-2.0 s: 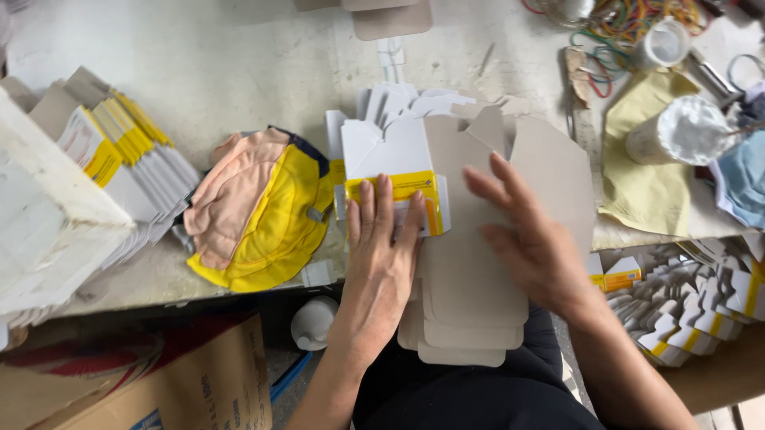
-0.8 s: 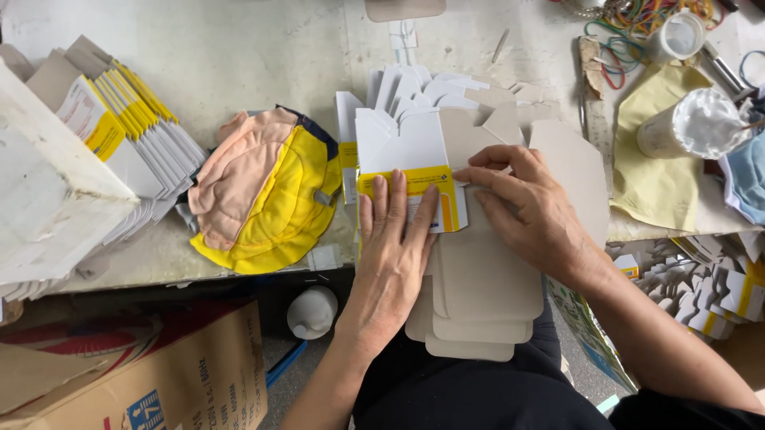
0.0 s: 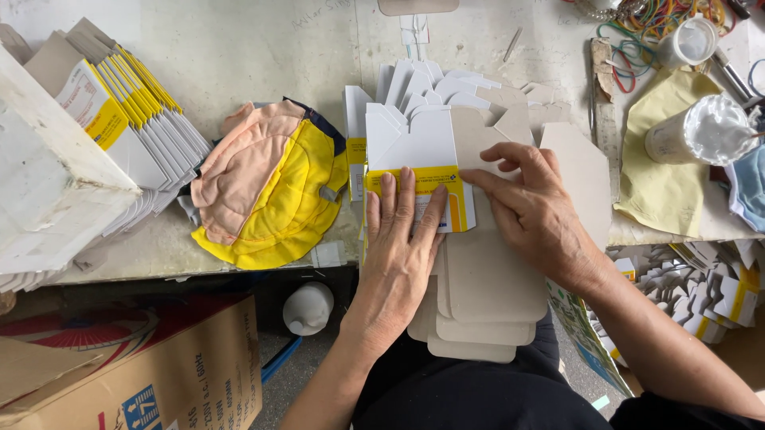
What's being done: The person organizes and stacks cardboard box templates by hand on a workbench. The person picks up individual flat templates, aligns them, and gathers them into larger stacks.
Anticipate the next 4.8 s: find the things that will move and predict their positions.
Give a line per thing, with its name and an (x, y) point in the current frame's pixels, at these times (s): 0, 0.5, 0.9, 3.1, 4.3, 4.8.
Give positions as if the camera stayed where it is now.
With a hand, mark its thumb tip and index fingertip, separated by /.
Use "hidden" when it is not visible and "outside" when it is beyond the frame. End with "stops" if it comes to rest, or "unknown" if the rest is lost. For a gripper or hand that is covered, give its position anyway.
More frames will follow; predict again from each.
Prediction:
yellow and white box template: (480, 189) (482, 192) (484, 191) (454, 205) hidden hidden
left hand: (441, 238)/(443, 190) (440, 239)/(441, 191) (441, 240)/(442, 192) (453, 240)/(461, 202) (426, 234)/(425, 182) (435, 234)/(434, 184)
right hand: (492, 194)/(466, 173) (503, 203)/(468, 177) (597, 214)/(587, 188) (601, 261)/(591, 164) (493, 232)/(526, 154) (469, 237)/(510, 155)

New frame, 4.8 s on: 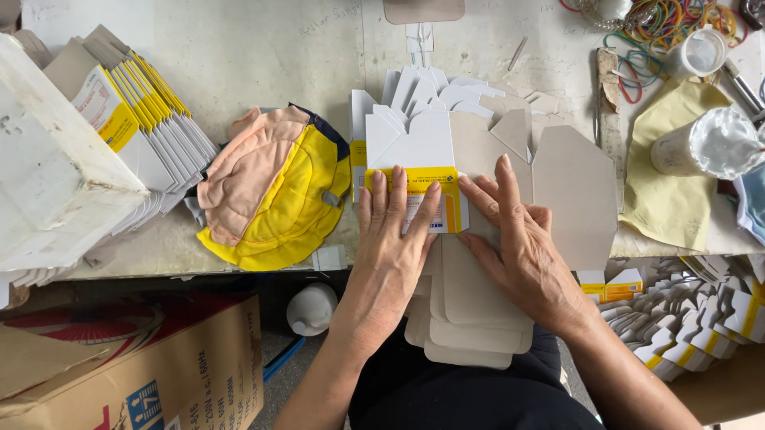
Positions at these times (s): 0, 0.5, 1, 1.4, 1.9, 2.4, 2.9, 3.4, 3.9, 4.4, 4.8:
yellow and peach cloth pad: (273, 188) (273, 188) (273, 188) (273, 188) (273, 188) (273, 188) (273, 188) (273, 188) (273, 188) (269, 185) (400, 180)
yellow and white box template: (478, 196) (477, 196) (478, 196) (478, 195) (479, 195) (480, 197) (459, 199) stops
left hand: (432, 236)/(431, 186) (430, 235)/(434, 188) (431, 236)/(434, 188) (432, 236)/(434, 188) (433, 233)/(426, 185) (435, 236)/(434, 201) (431, 235)/(434, 201) (438, 241)/(438, 197) (441, 233)/(439, 189) (320, 192)/(310, 147) (425, 197)/(443, 153)
right hand: (466, 240)/(506, 159) (491, 208)/(461, 177) (500, 212)/(461, 172) (507, 224)/(464, 196) (500, 214)/(507, 149) (634, 213)/(732, 154) (481, 216)/(527, 141) (477, 215)/(497, 156) (475, 215)/(505, 152) (473, 213)/(504, 151) (472, 215)/(491, 155)

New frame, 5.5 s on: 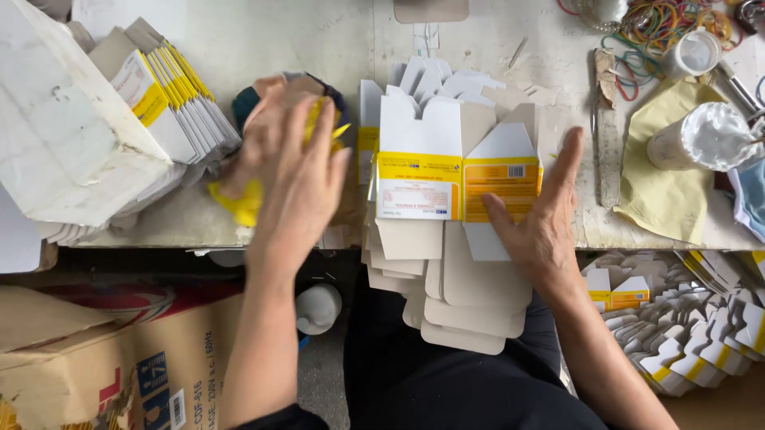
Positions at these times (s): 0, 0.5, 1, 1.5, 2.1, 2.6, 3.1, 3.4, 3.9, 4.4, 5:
yellow and peach cloth pad: (281, 146) (291, 155) (294, 134) (275, 104) stops
stack of folded box templates: (457, 205) (457, 205) (457, 205) (460, 206) (455, 217) (462, 227) (455, 160) (440, 99) (452, 65) (487, 66) (506, 82)
left hand: (348, 155)/(329, 107) (372, 121)/(348, 93) (328, 73)/(331, 29) (384, 132)/(346, 99) (392, 192)/(371, 156) (406, 254)/(363, 181) (409, 265)/(264, 115) (287, 229)/(230, 130) (459, 154)/outside (413, 150)/(288, 34) (440, 181)/(343, 53)
right hand: (492, 200)/(579, 134) (496, 197)/(607, 129) (493, 194)/(604, 126) (492, 195)/(604, 121) (496, 207)/(603, 130) (507, 244)/(608, 146) (516, 221)/(553, 142) (499, 139)/outside (471, 129)/outside (512, 80)/outside (523, 160)/(524, 122)

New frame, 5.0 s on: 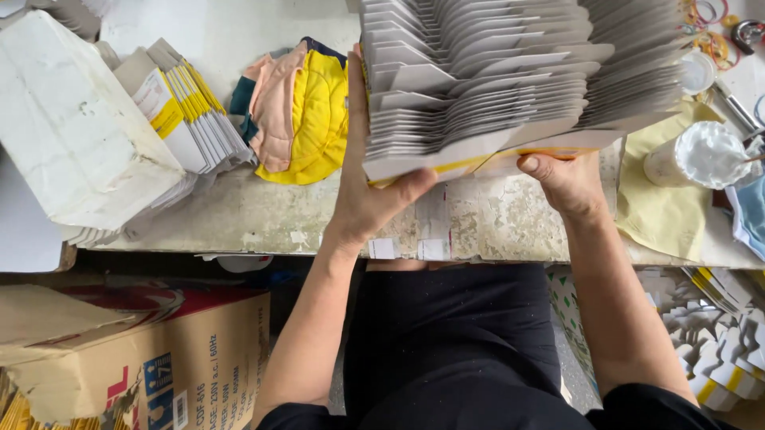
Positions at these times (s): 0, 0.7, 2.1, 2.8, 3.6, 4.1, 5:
stack of folded box templates: (502, 90) (480, 95) (458, 139) (438, 180) (439, 186) (447, 183) (461, 176)
left hand: (441, 178)/(353, 64) (409, 176)/(328, 90) (387, 130)/(353, 85) (426, 186)/(405, 129) (382, 174)/(343, 133) (365, 180)/(325, 136) (366, 175)/(317, 127)
right hand: (521, 163)/(522, 128) (502, 153)/(508, 129) (516, 138)/(524, 91) (468, 177)/(527, 113) (473, 177)/(530, 114) (476, 178)/(541, 116) (494, 177)/(547, 95)

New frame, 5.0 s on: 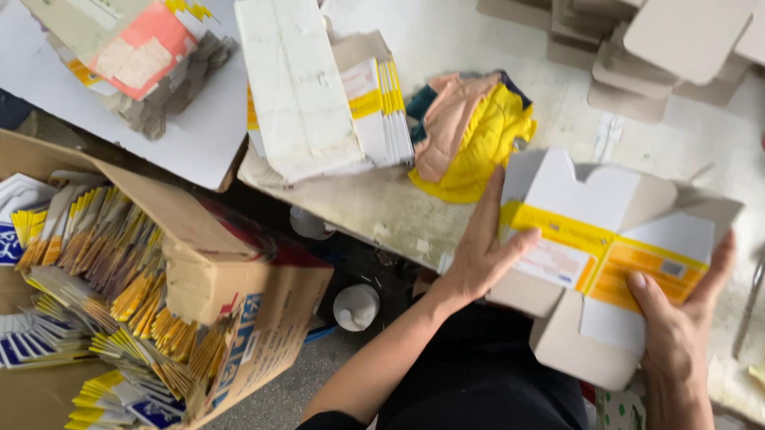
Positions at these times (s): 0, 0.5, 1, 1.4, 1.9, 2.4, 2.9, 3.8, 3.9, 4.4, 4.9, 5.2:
yellow and peach cloth pad: (471, 134) (471, 134) (471, 134) (471, 134) (471, 134) (498, 136) (531, 138) (452, 61) stops
stack of folded box templates: (604, 263) (572, 163) (566, 168) (557, 171) (556, 196) (359, 105) outside (45, 225) (57, 219) (88, 207) (78, 193) (83, 179)
left hand: (532, 229)/(494, 167) (508, 182)/(471, 148) (547, 198)/(539, 89) (578, 185)/(589, 130) (588, 206)/(590, 180) (295, 166)/(273, 126) outside (27, 275)/(43, 257) (33, 267)/(47, 252) (55, 252)/(77, 234) (45, 237)/(71, 218) (46, 223)/(71, 204)
right hand: (630, 275)/(729, 231) (628, 158)/(724, 50) (594, 200)/(575, 115) (585, 194)/(677, 64) (612, 218)/(668, 105) (592, 67)/outside (507, 135)/(507, 73) outside outside outside outside outside

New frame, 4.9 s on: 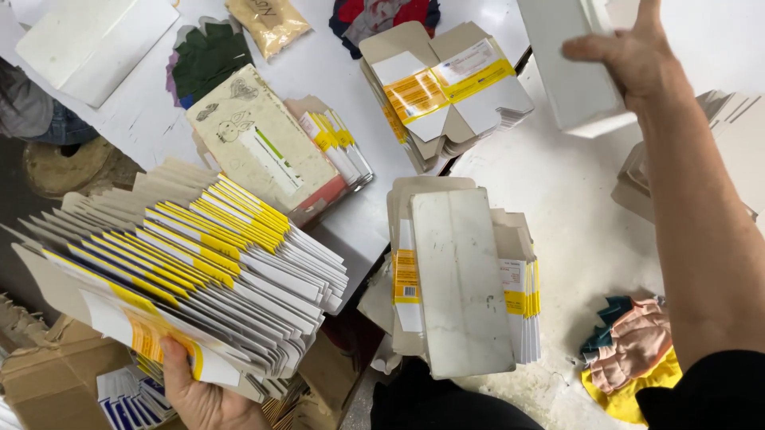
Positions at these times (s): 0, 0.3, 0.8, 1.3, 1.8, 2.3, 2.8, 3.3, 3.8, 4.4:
stack of folded box templates: (191, 281) (200, 272) (229, 265) (233, 268) (331, 177) (491, 95) (484, 109) (484, 108) (478, 125) (470, 123)
white rectangular weight block: (576, 60) (585, 77) (644, 138) (644, 138) (644, 138) (644, 138) (618, 94) (645, 95) (536, 93) (538, 96)
stack of folded box templates: (445, 93) (445, 93) (450, 96) (527, 91) (683, 217) (620, 356) (640, 318) stops
left hand: (166, 340)/(180, 302) (173, 333)/(184, 294) (194, 317)/(202, 284) (197, 325)/(206, 287) (285, 230)/(294, 200) (472, 94)/(465, 86) (466, 109)/(459, 106) (467, 111)/(460, 107) (469, 106)/(457, 108) (470, 124)/(437, 92)
right hand: (566, 49)/outside (558, 111)/(617, 22) (480, 106)/(527, 35) (516, 129)/(569, 14) (713, 249)/outside (655, 396)/outside (580, 128)/(667, 54) (665, 89)/(686, 48) (488, 115)/(574, 34) (499, 143)/(599, 66)

